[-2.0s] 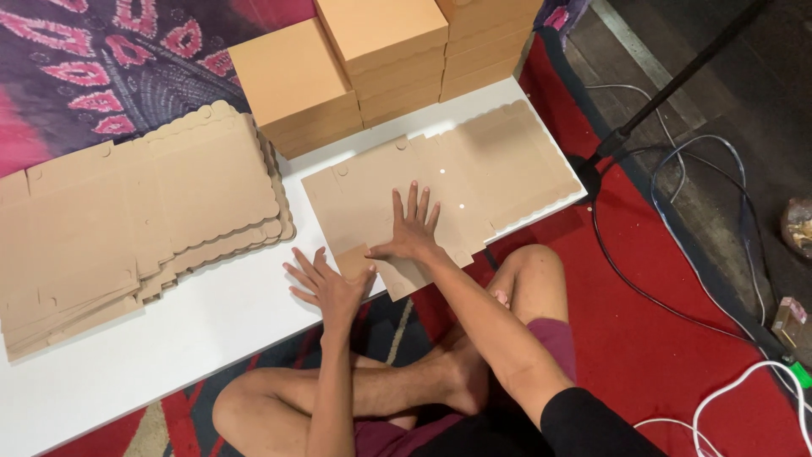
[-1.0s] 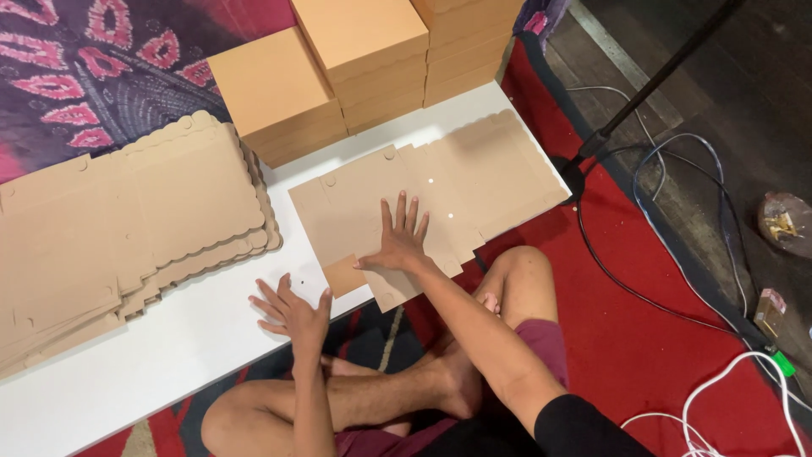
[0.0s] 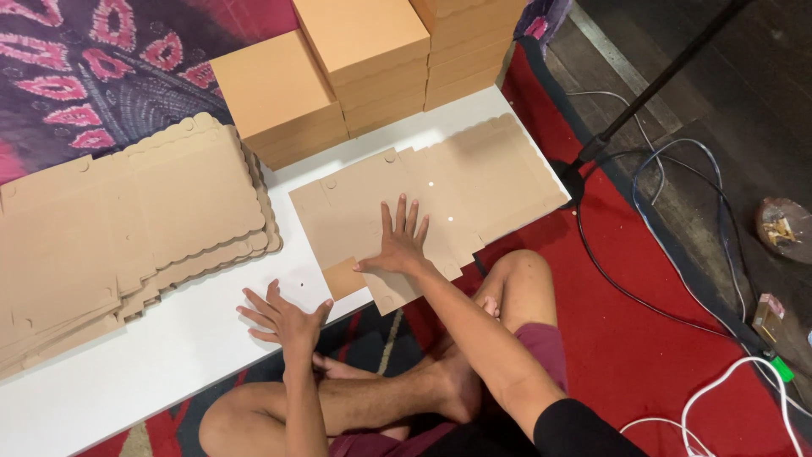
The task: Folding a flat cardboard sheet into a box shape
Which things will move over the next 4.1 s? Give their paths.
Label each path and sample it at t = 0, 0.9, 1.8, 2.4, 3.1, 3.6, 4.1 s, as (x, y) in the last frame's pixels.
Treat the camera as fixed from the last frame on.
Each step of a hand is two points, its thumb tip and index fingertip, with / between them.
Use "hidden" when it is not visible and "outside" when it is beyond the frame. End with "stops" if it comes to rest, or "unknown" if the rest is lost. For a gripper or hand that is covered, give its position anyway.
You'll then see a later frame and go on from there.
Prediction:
left hand: (332, 305)/(276, 283) (338, 303)/(288, 281) (339, 302)/(287, 280) (371, 281)/(320, 256) (328, 305)/(277, 285) (363, 282)/(313, 257) (335, 302)/(280, 280)

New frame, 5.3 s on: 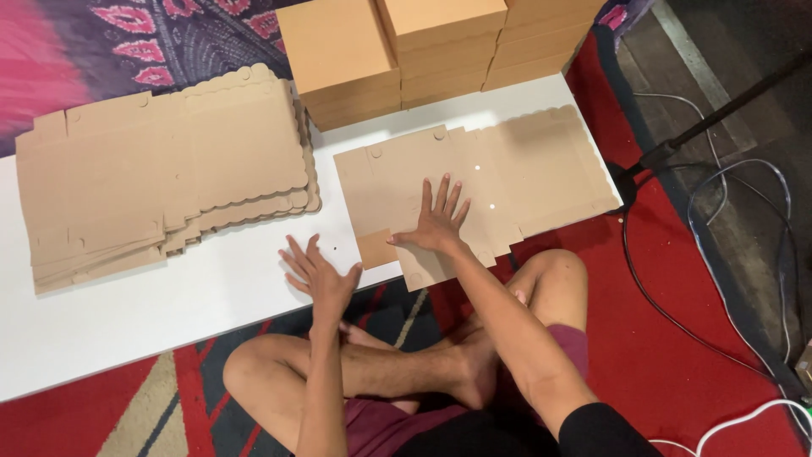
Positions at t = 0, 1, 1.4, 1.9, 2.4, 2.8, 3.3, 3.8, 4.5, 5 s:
left hand: (364, 270)/(316, 236) (390, 259)/(342, 221) (374, 272)/(323, 235) (396, 261)/(345, 224) (362, 275)/(310, 240) (396, 261)/(351, 224) (359, 273)/(308, 239) (392, 263)/(345, 227) (393, 264)/(344, 230) (381, 272)/(329, 236)

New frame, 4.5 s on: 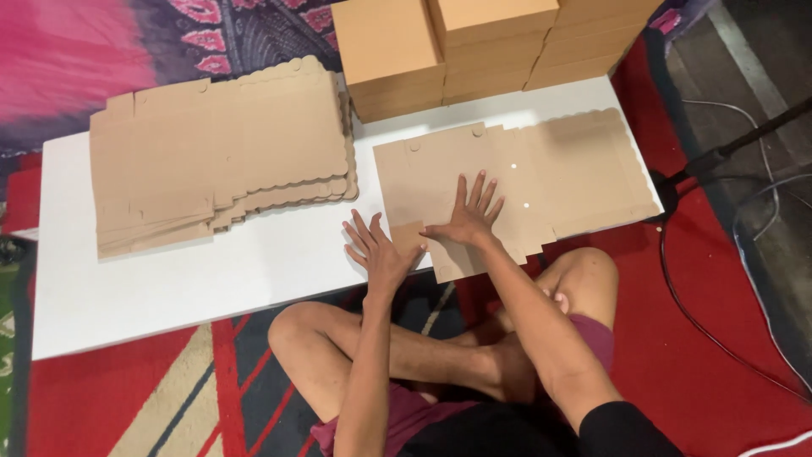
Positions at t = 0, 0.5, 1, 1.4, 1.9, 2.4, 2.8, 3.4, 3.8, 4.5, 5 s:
left hand: (424, 251)/(380, 214) (412, 258)/(365, 220) (431, 243)/(378, 211) (403, 256)/(355, 222) (434, 247)/(385, 211) (396, 257)/(349, 224) (431, 249)/(386, 211) (424, 248)/(377, 212) (426, 253)/(380, 213) (437, 247)/(393, 210) (397, 251)/(357, 217)

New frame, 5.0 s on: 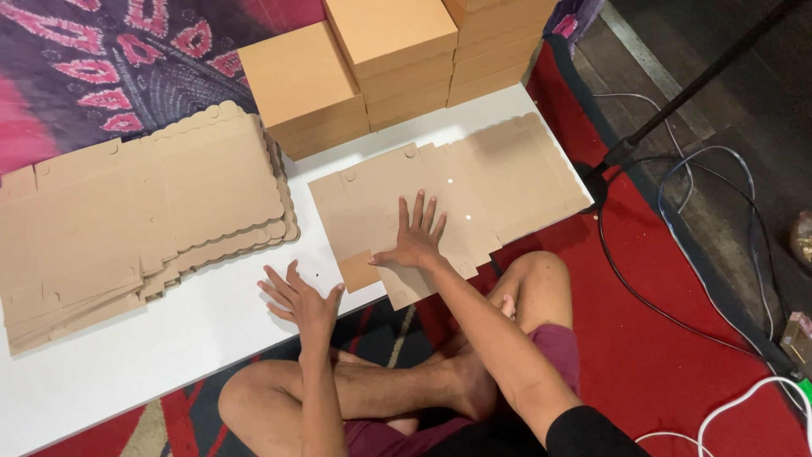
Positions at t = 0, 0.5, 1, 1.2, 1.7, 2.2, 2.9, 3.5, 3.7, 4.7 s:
left hand: (344, 289)/(295, 262) (380, 281)/(329, 250) (350, 285)/(301, 267) (382, 271)/(330, 246) (347, 291)/(295, 262) (376, 285)/(326, 251) (390, 277)/(338, 246) (352, 283)/(299, 259) (385, 274)/(332, 244) (376, 281)/(323, 250)

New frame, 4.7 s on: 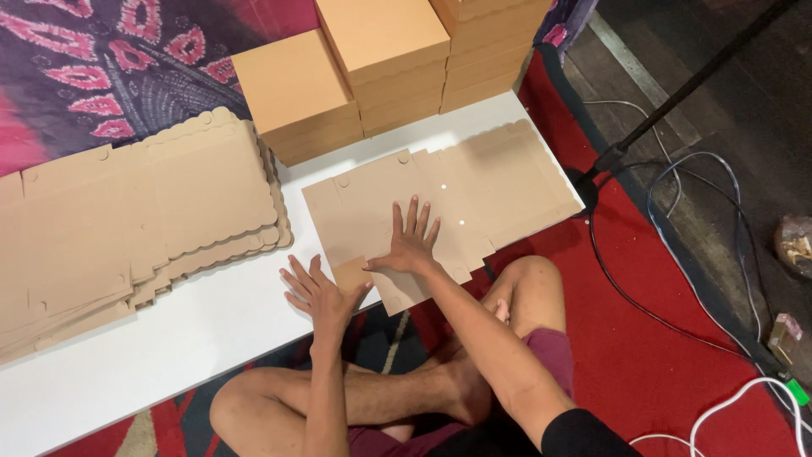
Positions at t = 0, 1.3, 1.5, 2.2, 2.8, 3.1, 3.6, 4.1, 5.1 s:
left hand: (369, 288)/(317, 257) (373, 285)/(322, 255) (360, 293)/(310, 262) (375, 284)/(323, 253) (333, 304)/(280, 279) (366, 286)/(312, 260) (338, 299)/(283, 271) (366, 292)/(313, 259) (349, 299)/(293, 271)

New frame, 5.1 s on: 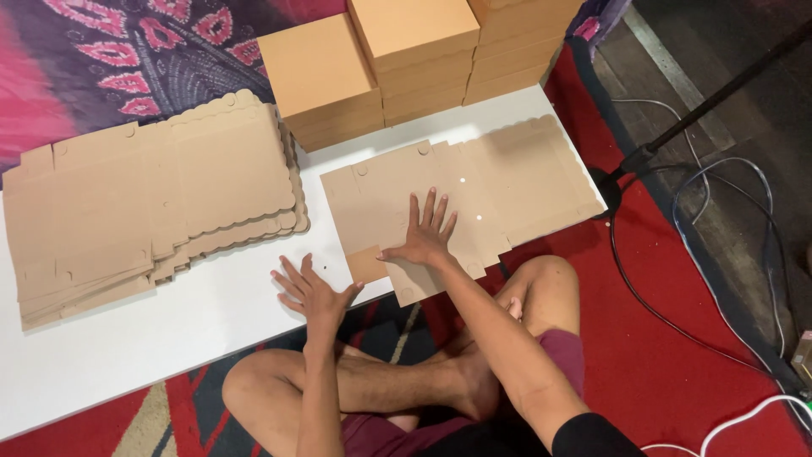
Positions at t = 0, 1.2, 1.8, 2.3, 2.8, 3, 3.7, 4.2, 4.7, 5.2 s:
left hand: (362, 287)/(308, 256) (360, 284)/(308, 259) (364, 285)/(313, 255) (393, 271)/(345, 237) (354, 274)/(305, 253) (385, 277)/(335, 248) (392, 270)/(344, 238) (347, 290)/(298, 262) (374, 267)/(362, 249) (375, 269)/(386, 257)
right hand: (376, 259)/(415, 196) (378, 259)/(416, 195) (378, 259)/(416, 195) (374, 260)/(414, 196) (375, 261)/(414, 195) (374, 261)/(414, 196) (374, 260)/(414, 196) (378, 260)/(416, 196) (416, 290)/(413, 242) (423, 264)/(422, 262)

